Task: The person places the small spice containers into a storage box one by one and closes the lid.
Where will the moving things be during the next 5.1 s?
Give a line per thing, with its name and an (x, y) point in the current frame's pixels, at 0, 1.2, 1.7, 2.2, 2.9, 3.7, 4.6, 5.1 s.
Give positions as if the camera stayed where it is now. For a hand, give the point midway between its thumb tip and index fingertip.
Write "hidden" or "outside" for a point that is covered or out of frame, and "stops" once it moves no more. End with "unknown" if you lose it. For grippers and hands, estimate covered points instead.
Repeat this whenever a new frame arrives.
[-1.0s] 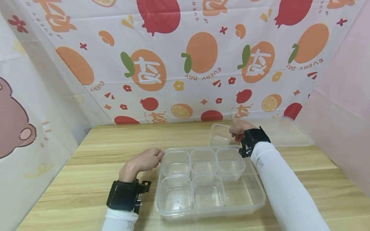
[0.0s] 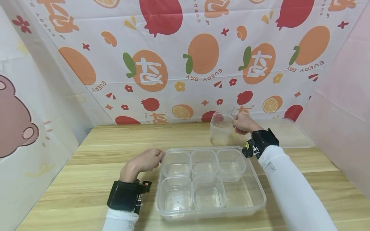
small clear plastic container: (221, 129) (222, 121) (223, 122) (224, 124) (225, 128) (228, 136) (232, 142) (236, 143)
right hand: (224, 125) (228, 119) (228, 119) (229, 121) (230, 125) (233, 133) (240, 142) (243, 142)

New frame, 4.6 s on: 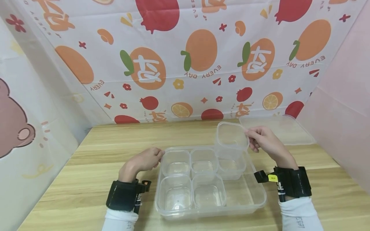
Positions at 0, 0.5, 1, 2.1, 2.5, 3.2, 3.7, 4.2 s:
small clear plastic container: (231, 140) (235, 141) (235, 145) (241, 161) (242, 166) (243, 172) (245, 176) (244, 177)
right hand: (239, 139) (243, 139) (244, 144) (250, 157) (250, 161) (250, 166) (252, 170) (251, 171)

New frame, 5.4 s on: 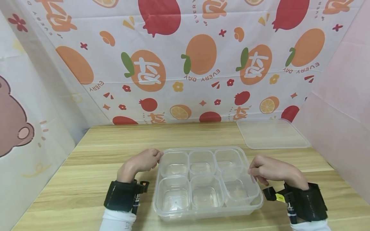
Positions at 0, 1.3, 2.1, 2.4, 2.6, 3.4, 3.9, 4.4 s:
right hand: (243, 178) (240, 184) (238, 181) (238, 180) (238, 180) (237, 169) (239, 168) (237, 165)

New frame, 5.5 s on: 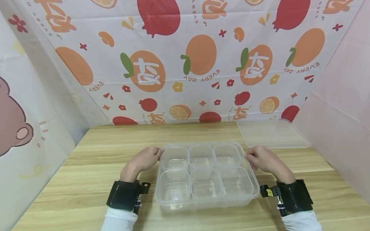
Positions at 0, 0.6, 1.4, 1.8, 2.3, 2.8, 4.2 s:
translucent box lid: (272, 133) (272, 133) (272, 133) (272, 133) (272, 133) (274, 134) (275, 118)
right hand: (236, 161) (238, 160) (250, 146) (247, 149) (245, 148) (243, 147) (264, 110)

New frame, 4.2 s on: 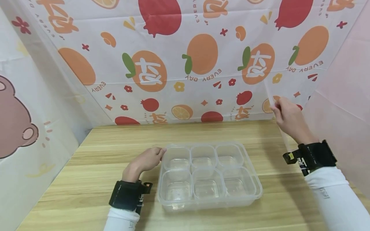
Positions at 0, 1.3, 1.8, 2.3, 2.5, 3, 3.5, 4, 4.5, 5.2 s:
translucent box lid: (277, 117) hidden hidden hidden (231, 126) (218, 132) (212, 135) (206, 134) (210, 144) (209, 146)
left hand: (155, 155) (155, 156) (155, 154) (152, 149) (153, 148) (156, 147) (157, 143) (153, 140) stops

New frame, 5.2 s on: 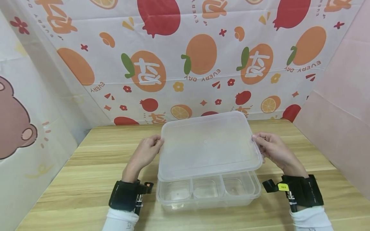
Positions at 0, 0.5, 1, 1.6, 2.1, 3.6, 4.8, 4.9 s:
translucent box lid: (209, 146) (209, 148) (207, 156) (206, 166) (207, 168) (207, 170) (204, 165) (204, 165)
left hand: (153, 141) (153, 141) (152, 147) (154, 153) (154, 154) (152, 160) stops
right hand: (241, 140) (242, 143) (240, 154) (239, 164) (240, 166) (240, 170) (235, 167) (235, 169)

